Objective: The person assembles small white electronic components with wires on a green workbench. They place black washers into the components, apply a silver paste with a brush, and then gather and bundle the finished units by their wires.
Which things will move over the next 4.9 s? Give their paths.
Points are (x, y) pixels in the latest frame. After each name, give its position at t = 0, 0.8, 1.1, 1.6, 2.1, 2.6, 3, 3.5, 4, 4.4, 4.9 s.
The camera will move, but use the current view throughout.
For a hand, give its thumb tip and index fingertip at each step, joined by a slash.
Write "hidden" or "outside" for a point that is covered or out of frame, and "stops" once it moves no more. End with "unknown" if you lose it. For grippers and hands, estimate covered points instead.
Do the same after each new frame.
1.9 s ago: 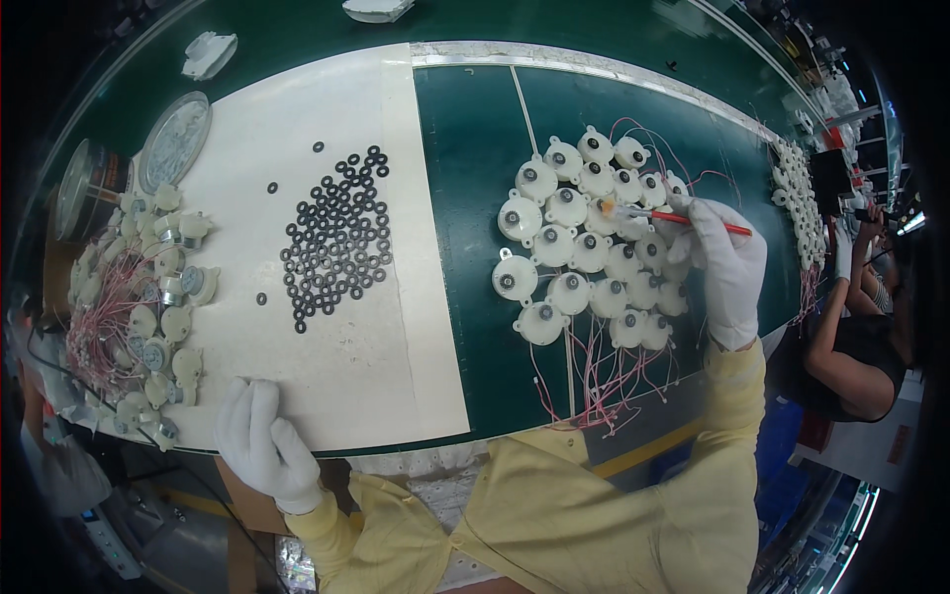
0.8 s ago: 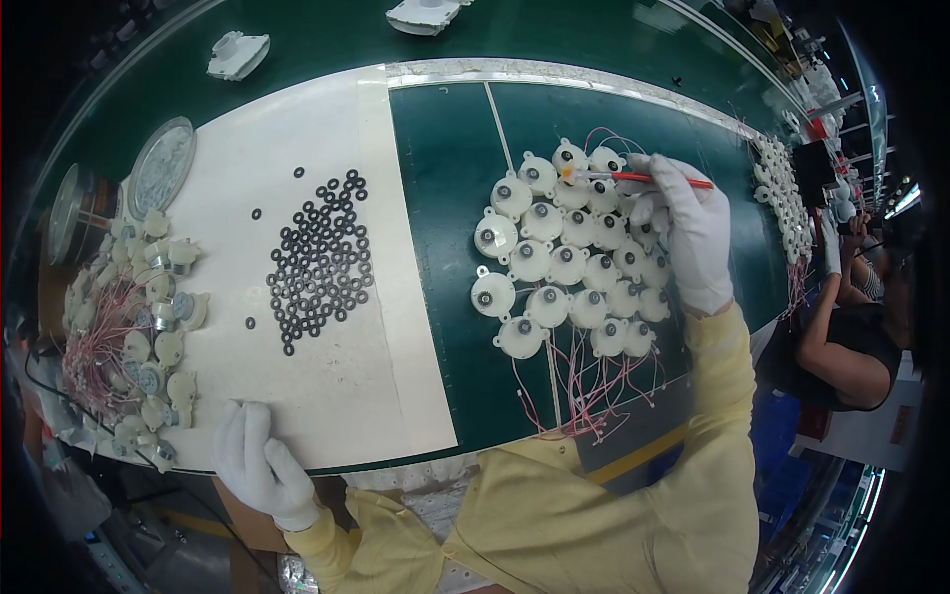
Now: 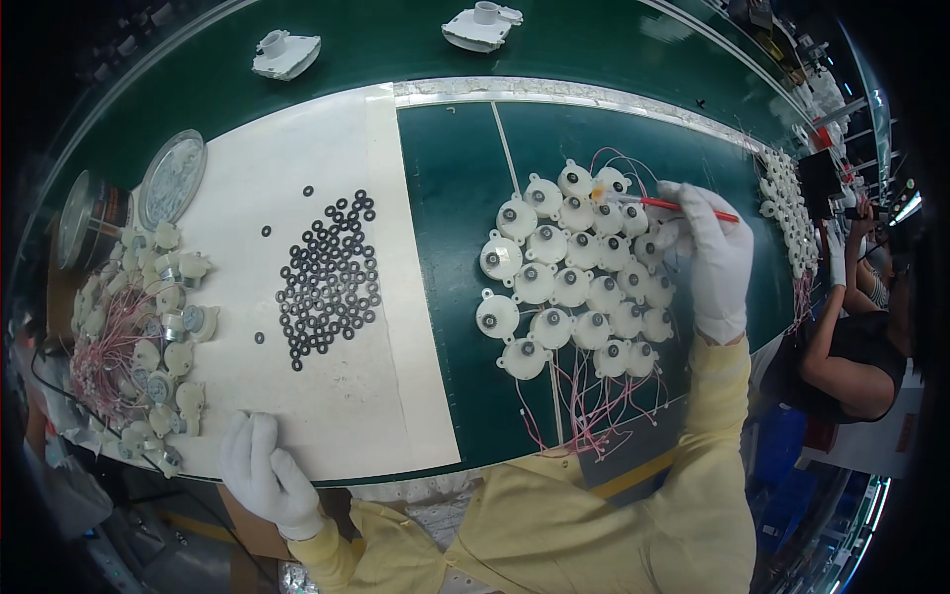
small red-handled brush: (662, 203) (628, 185) (632, 184) (648, 186) (639, 190) (677, 186) (668, 190) (672, 192) (677, 182) stops
right hand: (684, 188)/(662, 183) (652, 173)/(626, 164) (655, 171)/(632, 167) (673, 170)/(649, 169) (660, 182)/(642, 170) (701, 171)/(679, 167) (689, 173)/(671, 171) (694, 174)/(676, 173) (702, 168)/(679, 162) stops

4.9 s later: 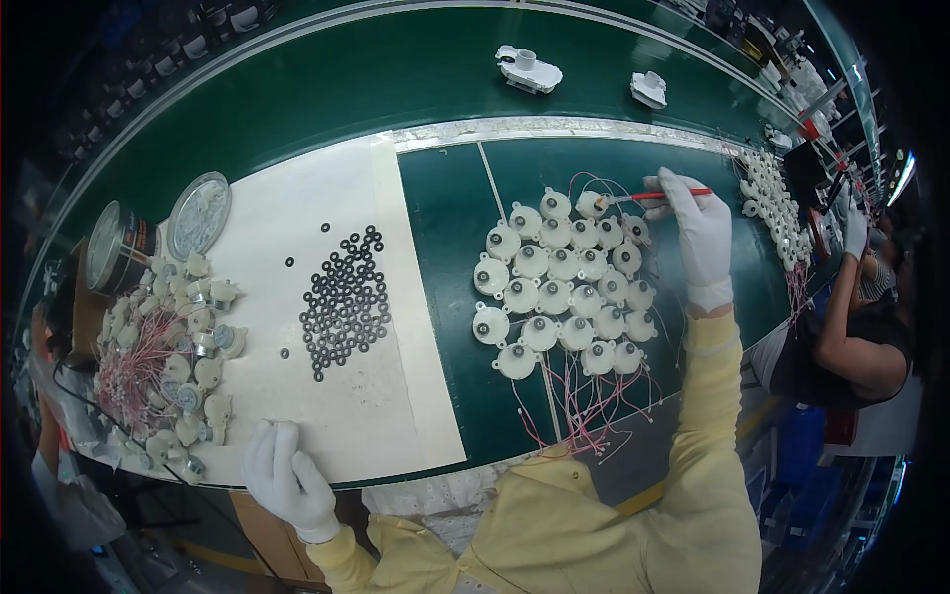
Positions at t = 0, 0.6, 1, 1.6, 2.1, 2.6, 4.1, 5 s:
small red-handled brush: (653, 195) (658, 208) (660, 201) (654, 201) (660, 203) (654, 203) (635, 206) (632, 210)
right hand: (665, 175)/(651, 177) (670, 189)/(657, 190) (673, 182)/(658, 183) (665, 183)/(650, 183) (673, 184)/(658, 186) (667, 188)/(653, 185) (646, 188)/(627, 191) (642, 190)/(626, 199)

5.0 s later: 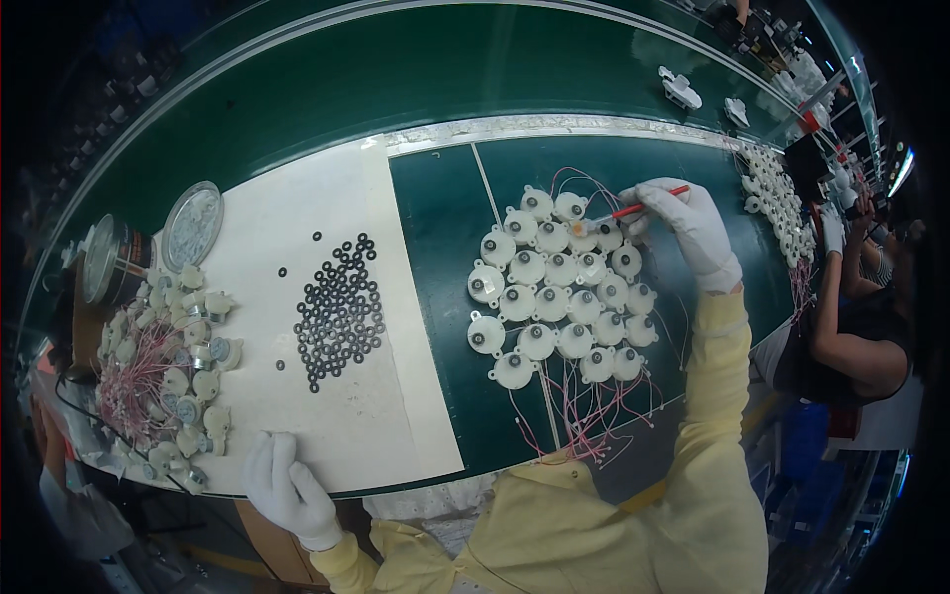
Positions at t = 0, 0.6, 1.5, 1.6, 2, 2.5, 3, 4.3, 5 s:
small red-handled brush: (631, 209) (638, 231) (640, 243) (641, 240) (642, 243) (653, 276) (640, 300) (643, 331) (633, 352)
right hand: (642, 189)/(625, 199) (654, 222)/(634, 214) (659, 246)/(639, 229) (659, 241)/(641, 228) (661, 244)/(645, 229) (689, 288)/(665, 268) (669, 324)/(651, 299) (667, 366)/(654, 336) (663, 380)/(650, 353)

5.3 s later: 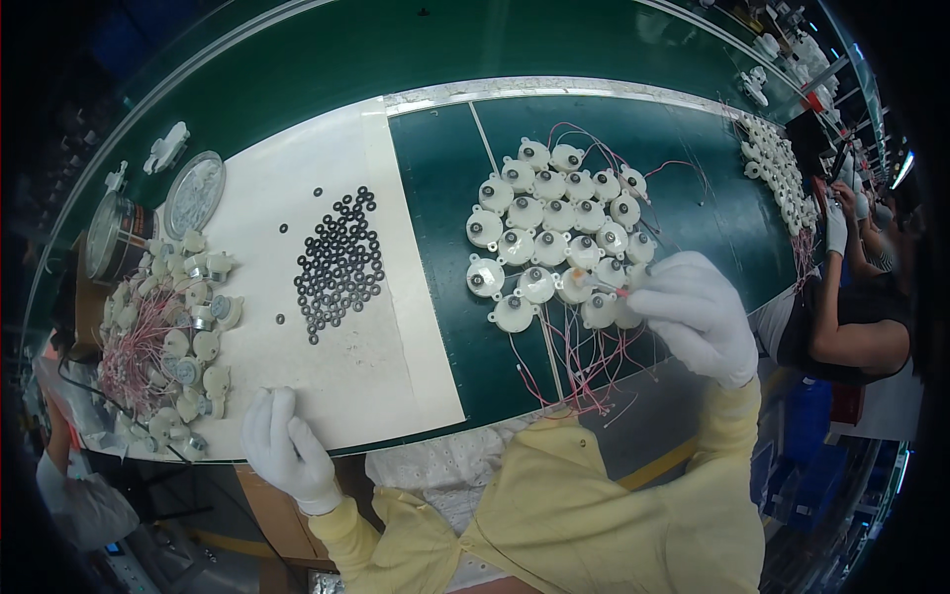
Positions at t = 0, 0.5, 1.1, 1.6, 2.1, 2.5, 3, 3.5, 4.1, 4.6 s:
small red-handled brush: (622, 293) (640, 318) (648, 319) (646, 319) (653, 300) (654, 281) (651, 278) (660, 284) (657, 257) (654, 254)
right hand: (655, 324)/(638, 302) (677, 344)/(654, 329) (685, 343)/(663, 328) (687, 343)/(662, 330) (692, 332)/(671, 310) (690, 318)/(667, 286) (692, 318)/(664, 279) (707, 318)/(675, 284) (701, 292)/(672, 260) (698, 286)/(669, 257)

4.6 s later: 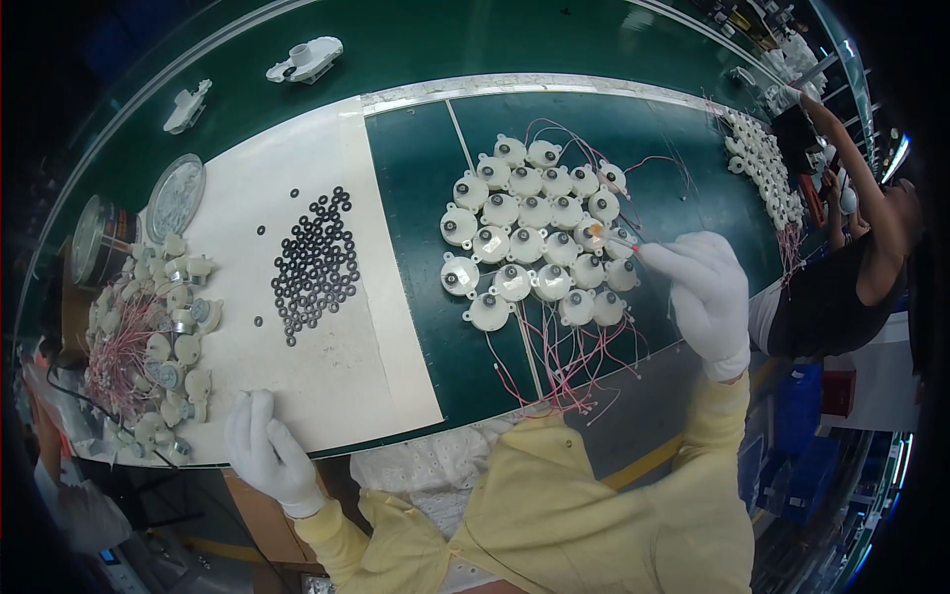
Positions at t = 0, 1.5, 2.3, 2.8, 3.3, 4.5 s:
small red-handled brush: (635, 249) (657, 222) (612, 188) (618, 176) (618, 190) (642, 194)
right hand: (681, 281)/(650, 252) (690, 259)/(669, 224) (641, 216)/(621, 187) (652, 204)/(631, 176) (656, 207)/(629, 184) (676, 217)/(652, 193)

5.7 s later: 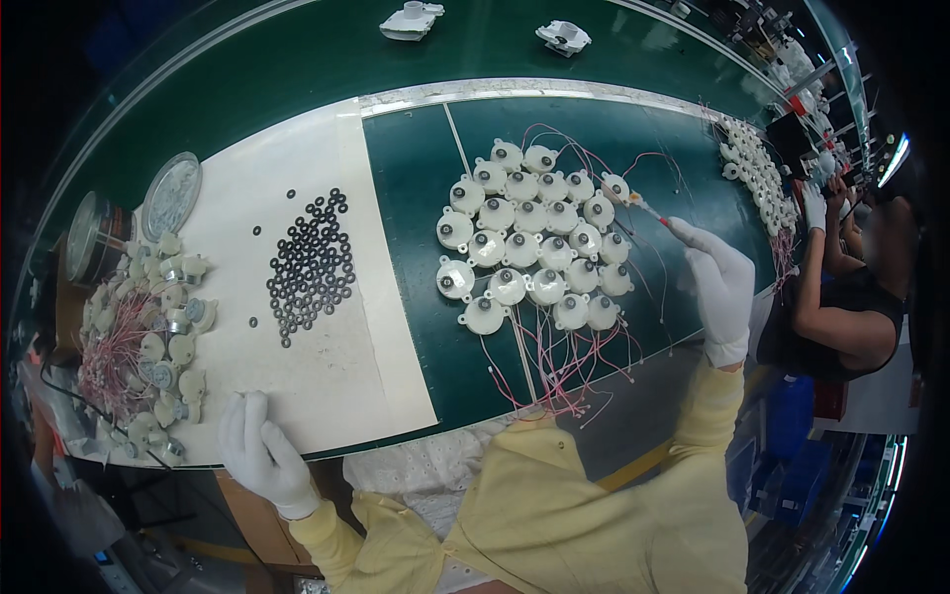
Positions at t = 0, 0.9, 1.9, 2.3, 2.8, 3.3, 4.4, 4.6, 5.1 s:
small red-handled brush: (663, 221) (653, 267) (650, 261) (670, 291) (657, 294) (657, 297) (650, 314) stops
right hand: (691, 252)/(673, 224) (682, 295)/(664, 270) (678, 293)/(661, 266) (698, 323)/(680, 296) (689, 325)/(669, 299) (688, 329)/(668, 302) (687, 326)/(651, 306) (687, 325)/(653, 304) (688, 331)/(660, 305)

